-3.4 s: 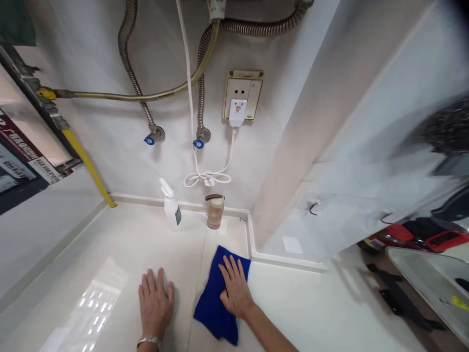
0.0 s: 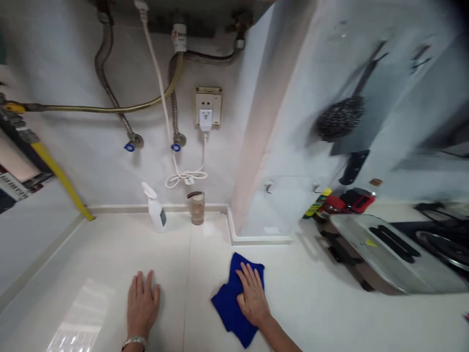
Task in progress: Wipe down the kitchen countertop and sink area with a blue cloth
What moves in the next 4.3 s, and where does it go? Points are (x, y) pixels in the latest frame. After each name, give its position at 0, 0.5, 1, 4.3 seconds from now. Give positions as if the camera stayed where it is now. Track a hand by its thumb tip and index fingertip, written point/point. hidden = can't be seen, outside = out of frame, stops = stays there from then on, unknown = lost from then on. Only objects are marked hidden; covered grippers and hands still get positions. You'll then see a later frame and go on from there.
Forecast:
blue cloth: (239, 298) (343, 331) (271, 288) outside
right hand: (244, 296)/(237, 271) (338, 329)/(342, 310) (266, 282)/(272, 267) outside/(296, 337)

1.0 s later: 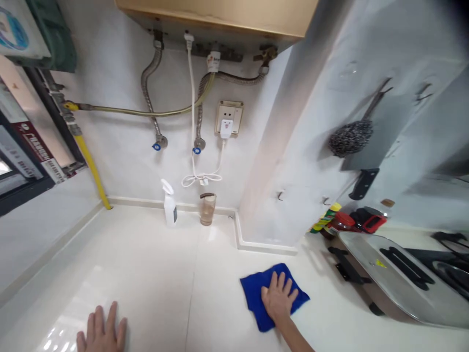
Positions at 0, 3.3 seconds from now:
blue cloth: (273, 296) outside
left hand: (120, 326)/(113, 306) outside
right hand: (268, 290)/(276, 275) outside/(296, 345)

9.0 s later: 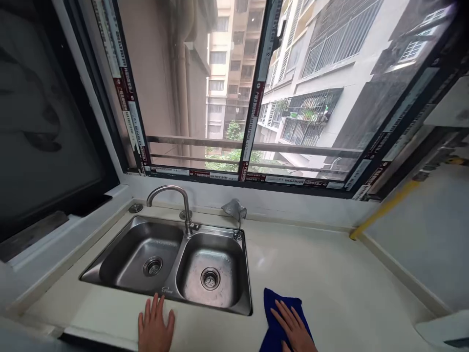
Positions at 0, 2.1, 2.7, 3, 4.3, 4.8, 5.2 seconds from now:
blue cloth: (284, 322) (120, 343) (84, 330) (74, 319) hidden hidden (143, 344)
right hand: (284, 341)/(271, 311) outside/(95, 337) (73, 336)/(53, 336) (61, 332)/(40, 331) unknown

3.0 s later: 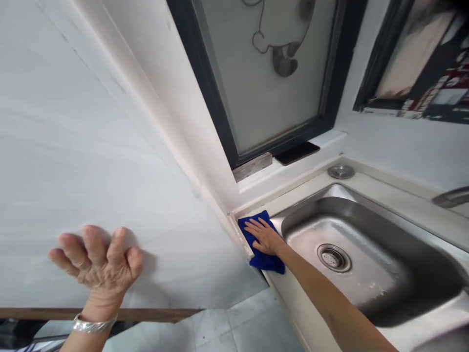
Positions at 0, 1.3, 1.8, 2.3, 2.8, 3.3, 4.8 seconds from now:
blue cloth: (262, 241) hidden hidden outside (220, 235) hidden outside

